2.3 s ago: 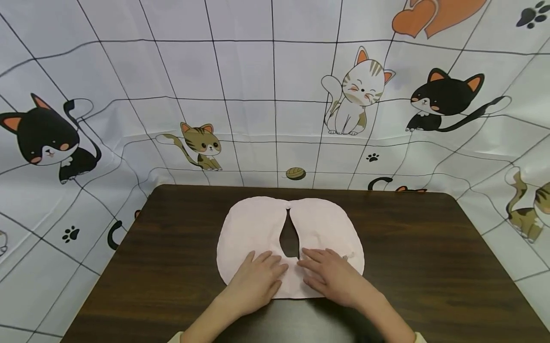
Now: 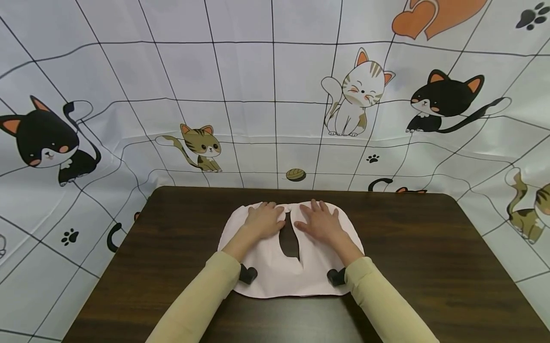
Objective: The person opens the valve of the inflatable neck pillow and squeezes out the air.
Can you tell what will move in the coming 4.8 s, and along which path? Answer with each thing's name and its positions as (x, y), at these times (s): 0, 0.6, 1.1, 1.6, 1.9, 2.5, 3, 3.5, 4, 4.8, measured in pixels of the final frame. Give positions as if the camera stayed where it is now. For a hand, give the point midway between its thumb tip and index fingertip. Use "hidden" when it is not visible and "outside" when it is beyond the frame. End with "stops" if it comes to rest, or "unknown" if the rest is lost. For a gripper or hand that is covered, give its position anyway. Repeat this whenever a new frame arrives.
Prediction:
left hand: (280, 213) (270, 211) (273, 216) (273, 218) (273, 218) (271, 216) (269, 218) (271, 220) (270, 219) (263, 221)

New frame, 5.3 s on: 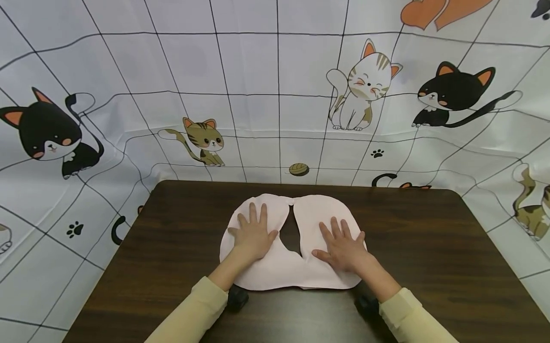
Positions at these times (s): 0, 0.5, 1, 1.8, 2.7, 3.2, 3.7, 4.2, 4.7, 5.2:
left hand: (268, 217) (266, 216) (269, 242) (270, 255) (269, 259) (274, 273) (271, 275) (278, 273) (284, 279) (279, 277)
right hand: (315, 237) (314, 236) (311, 244) (310, 253) (315, 255) (308, 267) (313, 270) (305, 272) (297, 286) (298, 286)

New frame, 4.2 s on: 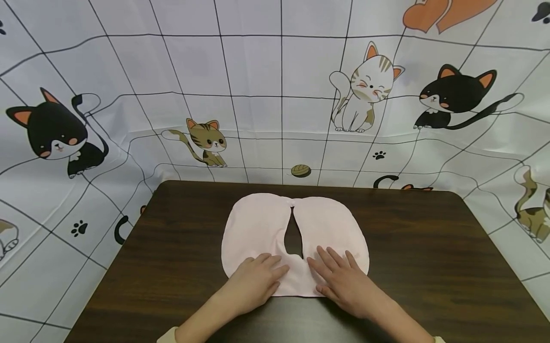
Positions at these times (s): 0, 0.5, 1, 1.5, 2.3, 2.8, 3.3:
pink inflatable neck pillow: (295, 246) (295, 245) (295, 246) (295, 247) (294, 249) (295, 248) (311, 242)
left hand: (281, 274) (285, 280) (281, 278) (242, 225) (230, 224) (233, 218) (244, 211)
right hand: (307, 273) (299, 286) (300, 286) (347, 217) (345, 233) (353, 221) (374, 217)

